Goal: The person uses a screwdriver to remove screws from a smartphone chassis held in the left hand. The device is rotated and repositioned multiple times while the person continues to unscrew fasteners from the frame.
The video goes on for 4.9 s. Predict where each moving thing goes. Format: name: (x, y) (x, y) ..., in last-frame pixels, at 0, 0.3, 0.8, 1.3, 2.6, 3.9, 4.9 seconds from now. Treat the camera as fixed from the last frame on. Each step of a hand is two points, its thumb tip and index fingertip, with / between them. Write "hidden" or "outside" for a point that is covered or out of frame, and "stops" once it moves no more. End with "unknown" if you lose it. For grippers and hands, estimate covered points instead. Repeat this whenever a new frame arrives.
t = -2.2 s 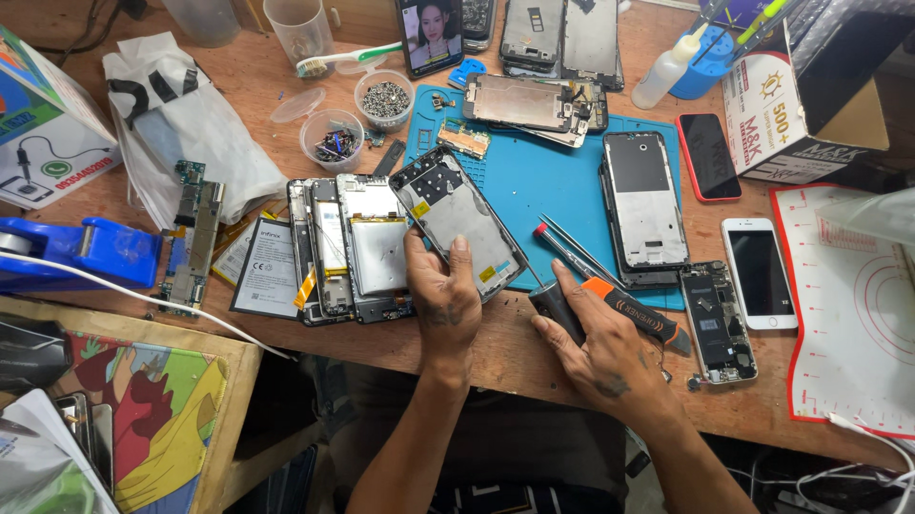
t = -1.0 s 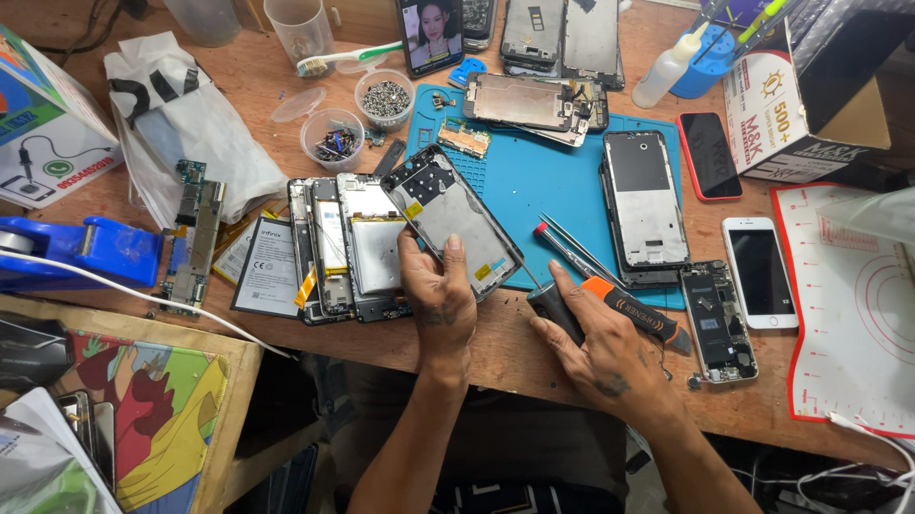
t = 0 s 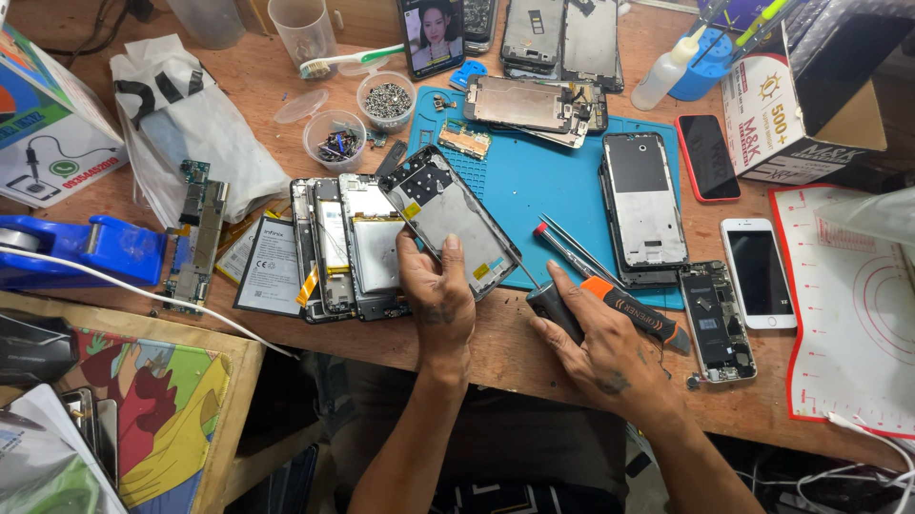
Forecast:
smartphone chassis with yellow stickers: (449, 223) (447, 222) (432, 217) (424, 216) (435, 217) stops
left hand: (453, 237)/(442, 216) (452, 238)/(440, 215) (439, 233)/(419, 207) (432, 232)/(416, 210) (440, 232)/(427, 211) stops

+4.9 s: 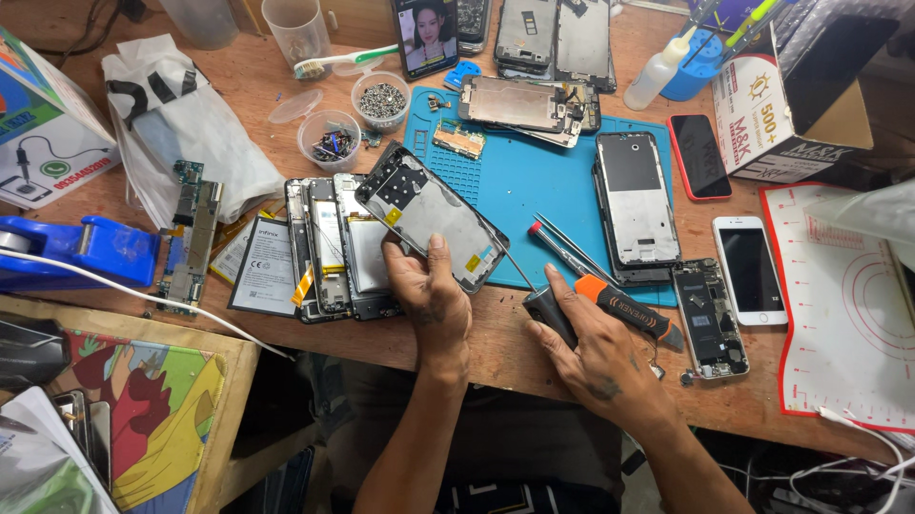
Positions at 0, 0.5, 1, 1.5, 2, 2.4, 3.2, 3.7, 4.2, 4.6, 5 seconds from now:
smartphone chassis with yellow stickers: (432, 216) (437, 216) (474, 249) (467, 253) stops
dark gray electric screwdriver: (553, 320) (558, 322) (574, 309) (589, 325) (565, 322) stops
left hand: (438, 238)/(421, 214) (446, 246)/(436, 226) (474, 254)/(487, 257) (476, 266)/(474, 262) (473, 253)/(486, 264) (475, 257)/(490, 273) stops
right hand: (531, 329)/(553, 267) (535, 335)/(554, 270) (550, 320)/(570, 255) (568, 336)/(581, 271) (546, 331)/(559, 270) (544, 328)/(558, 262) (544, 331)/(559, 268) stops

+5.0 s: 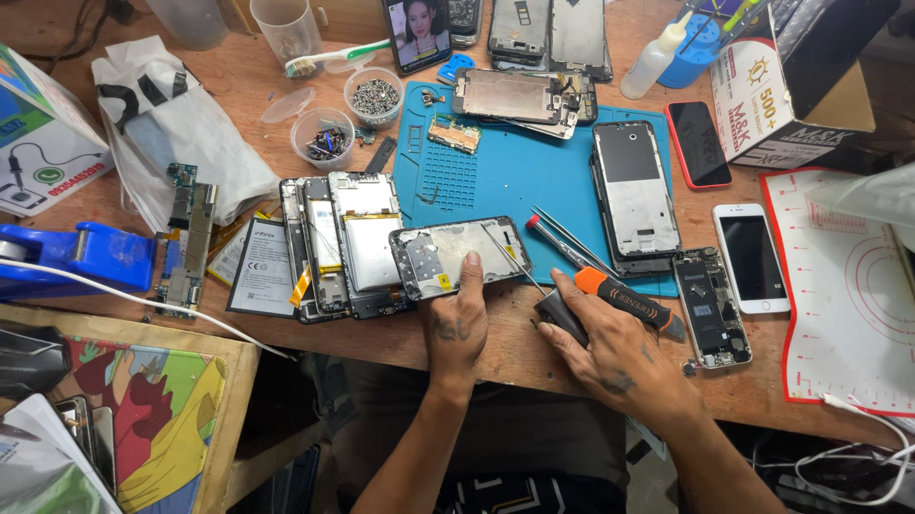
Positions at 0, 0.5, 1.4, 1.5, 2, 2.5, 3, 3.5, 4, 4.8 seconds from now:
dark gray electric screwdriver: (566, 323) (567, 321) (567, 322) (565, 321) (563, 322) (562, 322) (564, 324) (568, 320) (585, 332) (585, 332)
left hand: (472, 262)/(482, 270) (471, 258)/(488, 273) (471, 261)/(487, 276) (470, 259)/(487, 274) (470, 259)/(483, 270) (470, 257)/(485, 271) (470, 258)/(482, 269) (469, 259)/(480, 271) (473, 253)/(461, 241) (464, 245)/(463, 240)
right hand: (543, 331)/(556, 267) (543, 329)/(560, 268) (543, 331)/(561, 269) (543, 329)/(561, 270) (543, 329)/(561, 271) (543, 330)/(561, 272) (542, 330)/(561, 273) (544, 325)/(567, 268) (563, 340)/(566, 277) (564, 342)/(567, 278)

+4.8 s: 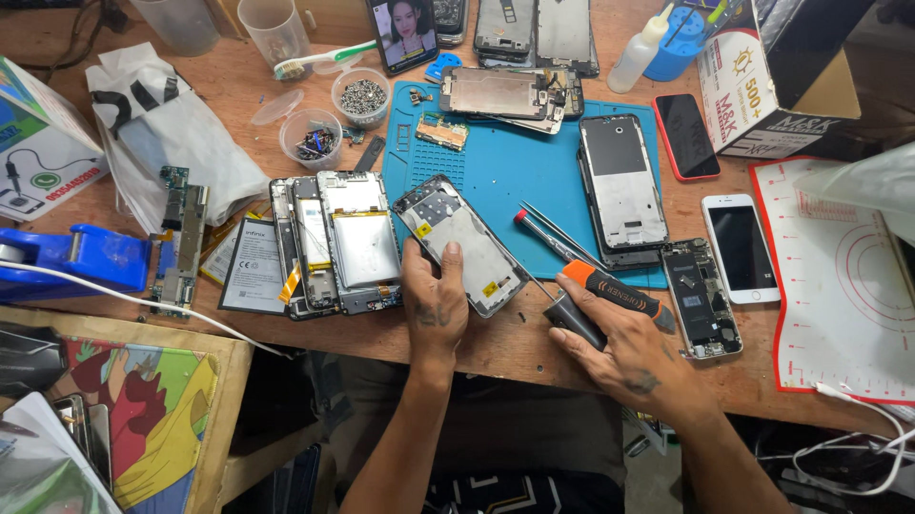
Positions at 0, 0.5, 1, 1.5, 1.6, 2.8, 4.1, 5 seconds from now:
dark gray electric screwdriver: (576, 326) (593, 331) (580, 316) (555, 304) (553, 302) (564, 314) (572, 325) (570, 326)
left hand: (453, 241)/(454, 236) (474, 239)/(426, 197) (594, 335)/(560, 268) (577, 321)/(557, 278) (575, 321)/(555, 276) (587, 330)/(565, 296) (593, 345)/(555, 311) (595, 344)/(554, 314)
right hand: (555, 336)/(558, 272) (572, 343)/(572, 281) (631, 299)/(580, 269) (633, 189)/(606, 177) (628, 187)/(601, 179) (666, 200)/(636, 205) (656, 207)/(635, 208) (668, 195)/(645, 194)

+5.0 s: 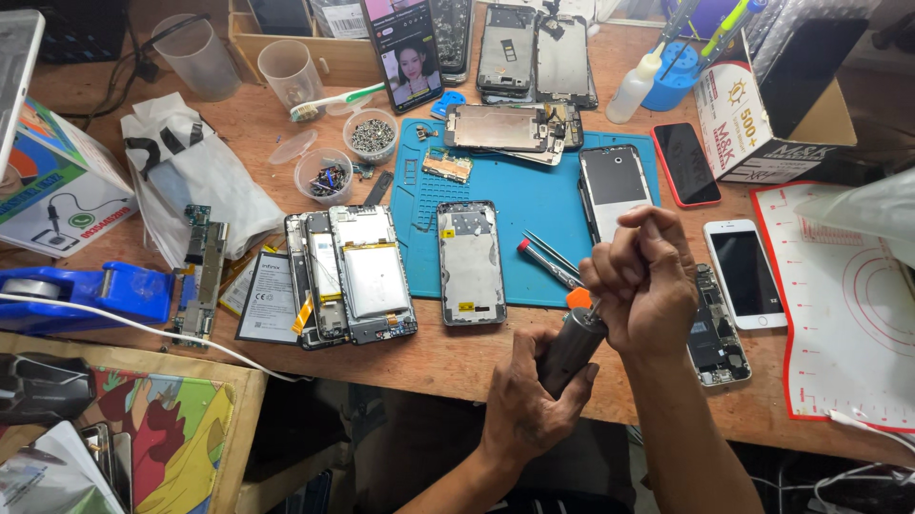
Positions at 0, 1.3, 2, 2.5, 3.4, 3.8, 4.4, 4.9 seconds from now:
smartphone chassis with yellow stickers: (469, 264) (469, 264) (467, 251) (441, 254) (430, 261) (429, 263) (433, 262) (439, 258)
dark gray electric screwdriver: (569, 351) (565, 347) (552, 342) (586, 373) (596, 360) (593, 357) (599, 360) (602, 363)
left hand: (596, 369)/(555, 339) (494, 304)/(443, 262) (463, 275)/(457, 263) (462, 262)/(474, 278) (447, 267)/(454, 276) (448, 270)/(456, 280) (454, 275)/(457, 284) (463, 274)/(445, 272)
right hand: (658, 224)/(634, 223) (558, 329)/(542, 307) (544, 321)/(525, 307) (584, 351)/(560, 327) (575, 371)/(575, 319) stops

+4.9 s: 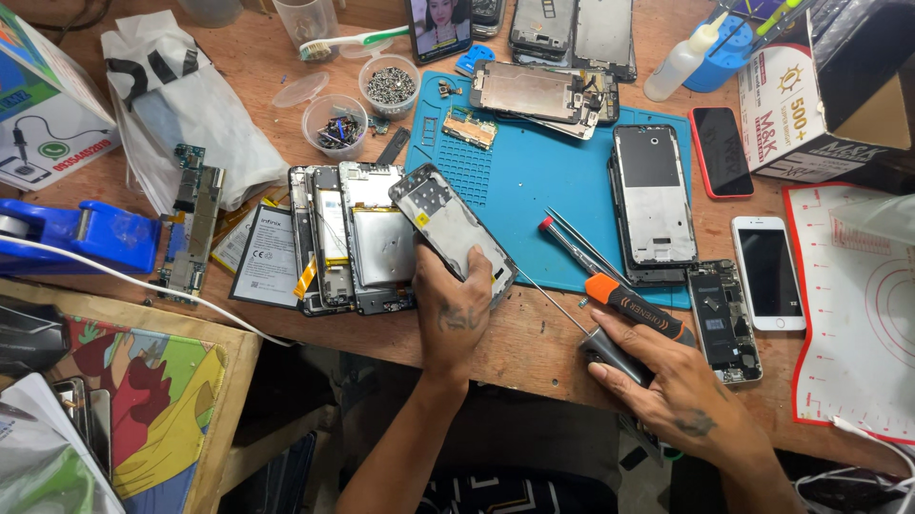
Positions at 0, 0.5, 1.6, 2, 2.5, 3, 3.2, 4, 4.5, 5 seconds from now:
dark gray electric screwdriver: (619, 361) (607, 356) (597, 352) (588, 341) (564, 316) (543, 288) (536, 279) (595, 369) (600, 370) (591, 353)
left hand: (478, 254)/(458, 250) (479, 248)/(451, 238) (476, 249)/(434, 233) (476, 250)/(440, 236) (477, 251)/(436, 234) (474, 247)/(460, 238) (475, 249)/(453, 239) (471, 249)/(449, 235) (485, 260)/(434, 237) (484, 258)/(433, 231)
right hand: (590, 371)/(593, 306) (581, 363)/(583, 296) (577, 359)/(583, 291) (568, 347)/(574, 282) (543, 320)/(552, 256) (524, 296)/(538, 235) (516, 286)/(533, 227) (570, 372)/(582, 303) (578, 375)/(592, 306) (568, 355)/(583, 297)

